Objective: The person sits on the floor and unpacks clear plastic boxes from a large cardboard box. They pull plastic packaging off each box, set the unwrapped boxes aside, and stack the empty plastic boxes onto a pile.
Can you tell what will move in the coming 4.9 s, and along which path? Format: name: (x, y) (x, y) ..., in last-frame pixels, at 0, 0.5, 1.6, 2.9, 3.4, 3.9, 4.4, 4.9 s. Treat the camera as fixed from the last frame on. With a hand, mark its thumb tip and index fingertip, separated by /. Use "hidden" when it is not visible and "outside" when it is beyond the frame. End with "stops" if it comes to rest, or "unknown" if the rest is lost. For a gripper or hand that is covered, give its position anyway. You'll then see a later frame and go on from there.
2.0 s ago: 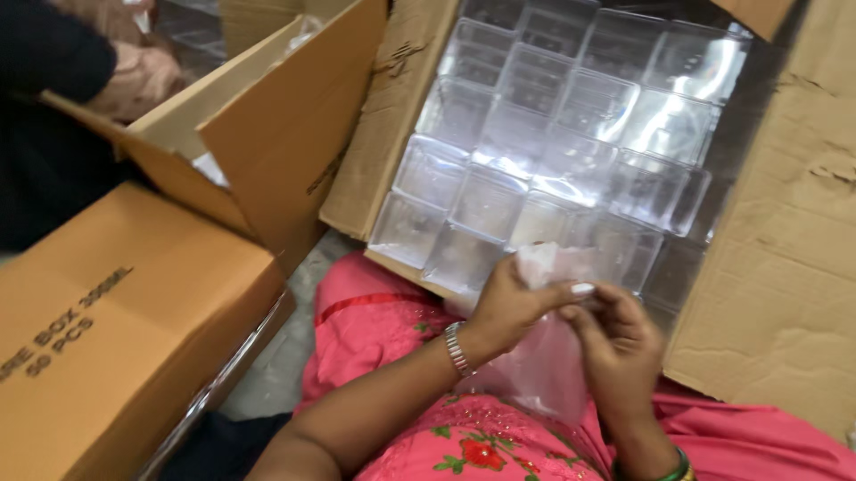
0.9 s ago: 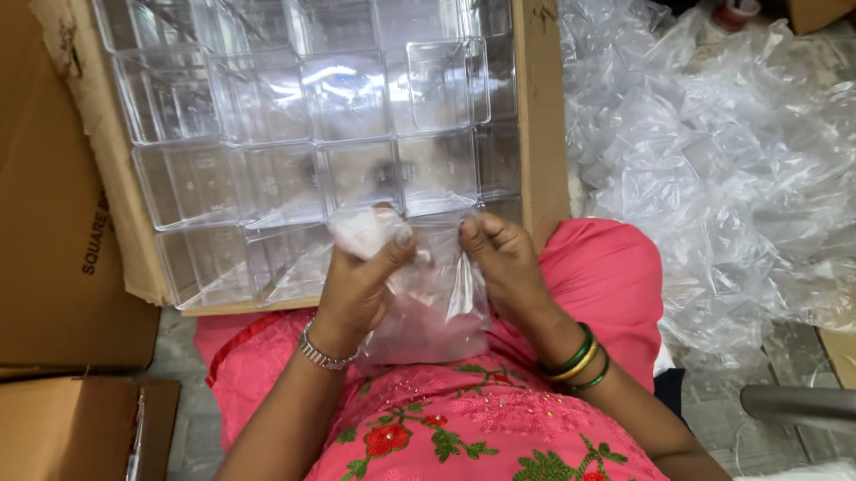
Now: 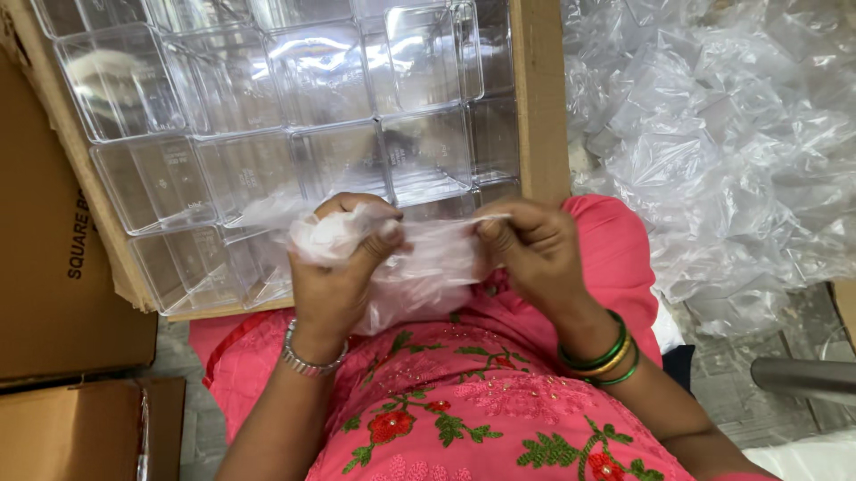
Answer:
bunch of thin plastic bags: (368, 261) (386, 284) (305, 247) (378, 294) (386, 288) (339, 336) (305, 356) (331, 364)
clear square plastic box: (431, 56) (431, 56) (431, 56) (517, 288) (553, 314) (715, 201) hidden hidden
thin clear plastic bag: (435, 261) (427, 290) (426, 178) (502, 293) (515, 331) (711, 201) hidden hidden
left hand: (393, 226)/(385, 220) (383, 242)/(397, 249) (371, 178)/(370, 141) (455, 235)/(455, 219) (489, 239)/(490, 219) (385, 258)/(367, 232) (422, 329)/(425, 308) (380, 297)/(369, 289)
right hand: (485, 224)/(471, 226) (453, 227)/(444, 246) (464, 140)/(466, 105) (545, 272)/(511, 256) (583, 323)/(541, 302) (761, 204)/(733, 185) (567, 238)/(566, 231) (482, 189)/(488, 163)

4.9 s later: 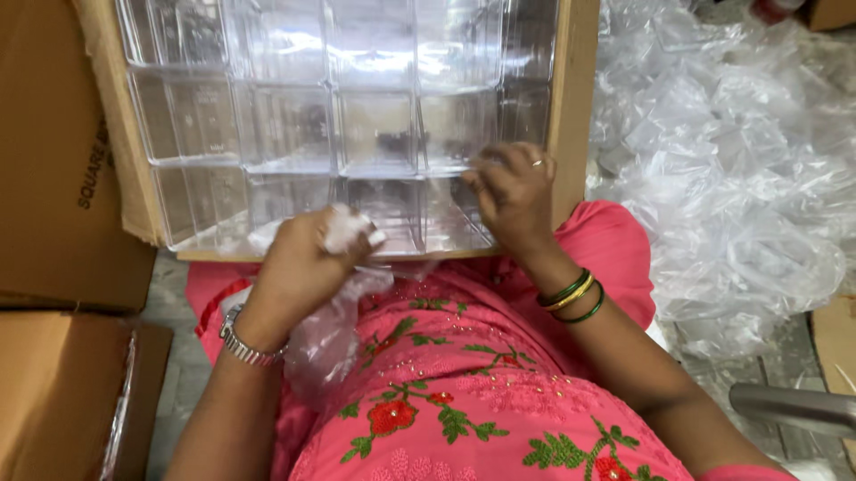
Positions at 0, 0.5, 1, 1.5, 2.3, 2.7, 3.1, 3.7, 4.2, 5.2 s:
bunch of thin plastic bags: (328, 294) (316, 272) (310, 287) (302, 299) (298, 301) (297, 276) (334, 288) (299, 290) (400, 280) (388, 292)
clear square plastic box: (374, 134) (358, 170) (361, 204) (366, 218) (352, 226) (365, 271) (387, 224) (343, 218) (433, 215) (460, 237)
clear square plastic lid: hidden hidden hidden hidden (413, 249) (497, 200) (485, 248) (485, 275) (524, 302) (478, 237)
left hand: (375, 247)/(366, 240) (342, 178)/(292, 158) (356, 193)/(312, 174) (353, 215)/(325, 199) (332, 225)/(315, 226) (394, 280)/(383, 263) (417, 273)/(413, 247) (379, 238)/(370, 232) (409, 207)/(451, 202) (463, 224)/(462, 182)
right hand: (469, 177)/(476, 156) (465, 143)/(503, 107) (463, 160)/(493, 126) (465, 149)/(475, 129) (410, 217)/(425, 167) (527, 173)/(529, 157) (505, 202)/(495, 183) (478, 248)/(471, 230) (532, 256)/(516, 240) (485, 268)/(503, 170)

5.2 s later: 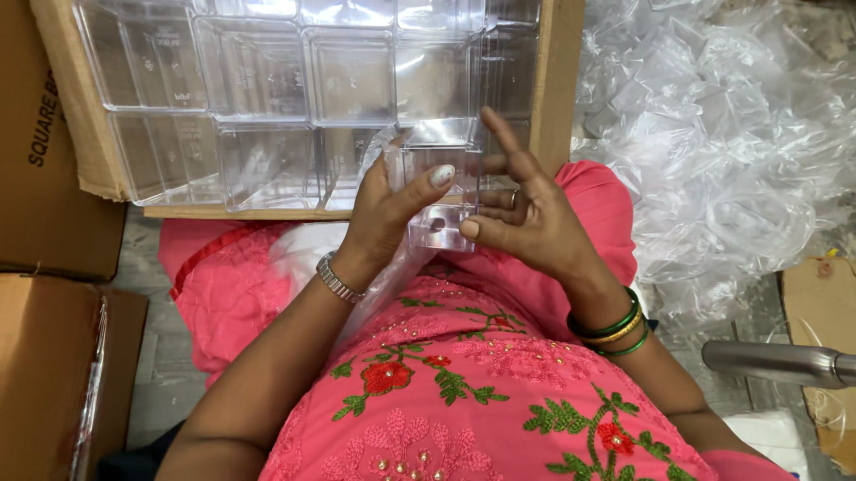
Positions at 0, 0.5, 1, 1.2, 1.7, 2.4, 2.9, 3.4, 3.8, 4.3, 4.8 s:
bunch of thin plastic bags: (354, 254) (339, 260) (156, 230) (171, 212) (202, 295) (199, 259) (186, 291) (297, 265) (323, 255) (295, 266) (281, 260)
clear square plastic box: (435, 184) (425, 207) (429, 172) stops
clear square plastic lid: (457, 184) (451, 207) (432, 169) (430, 168) (426, 166) (426, 166) (426, 166) (426, 166) hidden hidden hidden
clear square plastic box: hidden hidden hidden hidden hidden hidden (228, 220) (390, 214) (406, 198) (412, 185) (413, 182)
clear square plastic lid: hidden hidden hidden hidden hidden hidden (472, 211) (440, 283) (485, 227) (481, 176) (444, 181)
left hand: (443, 175)/(444, 130) (448, 204)/(421, 148) (111, 193)/(98, 178) (139, 181)/(137, 188) (215, 239)/(205, 221) (330, 217)/(347, 204) (217, 251)/(244, 200) (389, 205)/(423, 197) (374, 190)/(419, 170) (411, 204)/(398, 137) (398, 195)/(390, 134)
right hand: (467, 229)/(492, 116) (461, 256)/(467, 145) (426, 203)/(477, 121) (426, 196)/(480, 112) (423, 215)/(452, 159) (419, 271)/(396, 247) (499, 204)/(475, 175) (468, 248)/(436, 228) (512, 200)/(499, 153) (462, 234)/(495, 127) (429, 250)/(457, 105)

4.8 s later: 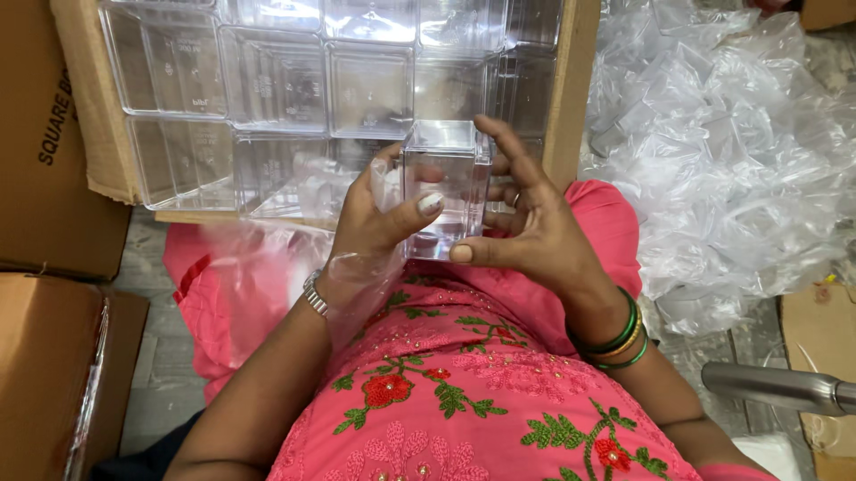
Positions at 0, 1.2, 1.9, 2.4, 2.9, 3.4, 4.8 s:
bunch of thin plastic bags: (314, 261) (314, 246) (279, 227) (354, 225) (366, 216) (380, 189) (373, 207)
clear square plastic box: (441, 190) (458, 194) (470, 89) (468, 97) stops
clear square plastic lid: (471, 190) (482, 196) (470, 89) (468, 97) stops
thin clear plastic bag: hidden hidden hidden (435, 192) (413, 228) (464, 208) (662, 181)
left hand: (431, 202)/(419, 144) (443, 219)/(432, 136) (375, 99)/(362, 113) (412, 140)/(383, 134) (388, 142)/(389, 146) (422, 151)/(412, 162) (398, 153)/(386, 144)
right hand: (457, 255)/(486, 119) (477, 241)/(496, 126) (427, 121)/(505, 23) (504, 148)/(508, 135) (477, 235)/(468, 231) (608, 115)/(615, 111) (700, 256)/(727, 255)

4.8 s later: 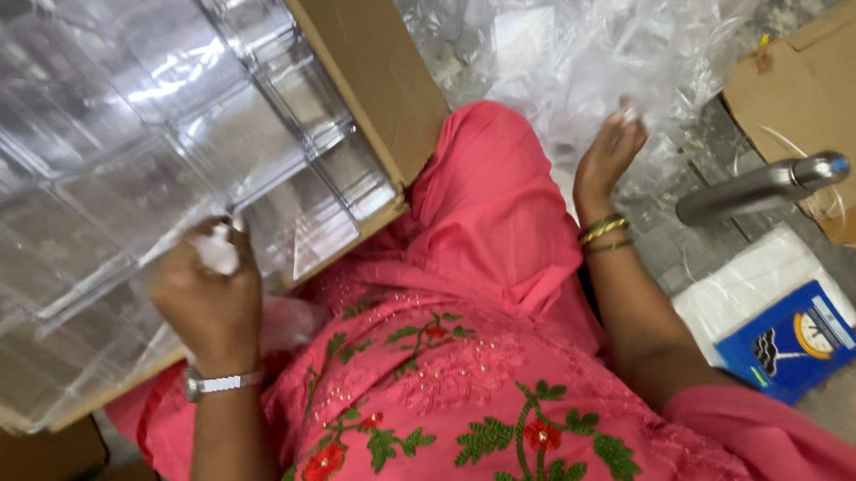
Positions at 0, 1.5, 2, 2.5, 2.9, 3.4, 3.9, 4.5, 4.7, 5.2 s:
bunch of thin plastic bags: (247, 287) (251, 297) (260, 286) (269, 276) (277, 267) (232, 282) (267, 313) (261, 317) (240, 328) (244, 355)
thin clear plastic bag: hidden hidden hidden hidden hidden hidden hidden (237, 319) (253, 306) (273, 363)
heap of plastic-bagged boxes: (615, 67) outside outside outside outside (546, 35) stops
left hand: (234, 223)/(217, 223) (258, 274)/(235, 279) unknown
right hand: (609, 109)/(634, 92) (388, 48)/(369, 12) outside (484, 28)/(483, 15) (538, 76)/(539, 52) (330, 313)/(270, 236) (275, 282)/(270, 262) (301, 247)/(299, 233) (330, 234)/(328, 221) (346, 248)/(343, 256)

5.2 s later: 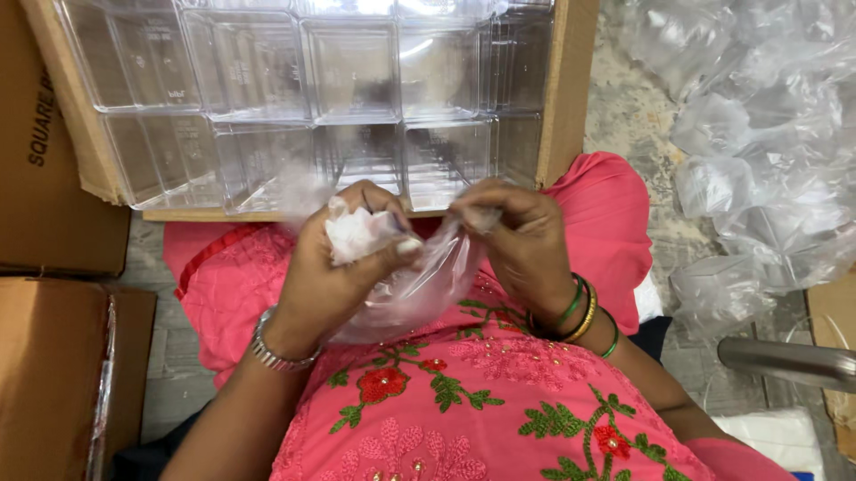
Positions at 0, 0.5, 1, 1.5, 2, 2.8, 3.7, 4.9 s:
bunch of thin plastic bags: (358, 254) (320, 257) (323, 243) (331, 246) (324, 245) (367, 221) (344, 226) (378, 225)
clear square plastic box: (448, 163) (448, 163) (434, 164) (459, 200) (466, 243) (670, 170) stops
clear square plastic lid: (448, 163) (448, 163) (434, 164) (459, 201) (464, 244) (668, 171) hidden hidden
thin clear plastic bag: (421, 274) (458, 286) (413, 139) (427, 154) (445, 249) (675, 164) stops
clear square plastic box: (519, 154) (519, 154) (519, 154) (519, 154) (519, 154) (519, 154) (506, 152) (449, 154)
left hand: (401, 238)/(397, 227) (358, 257)/(358, 276) (387, 167)/(388, 172) (404, 181)/(401, 177) (413, 184)/(417, 195) (422, 145)/(415, 122) (352, 156)/(361, 161) (408, 185)/(395, 168)
right hand: (480, 215)/(470, 221) (557, 212)/(535, 229) (484, 152)/(471, 108) (522, 179)/(521, 131) (493, 215)/(464, 202) (704, 159)/(691, 156) (487, 165)/(527, 114) (444, 179)/(438, 158)

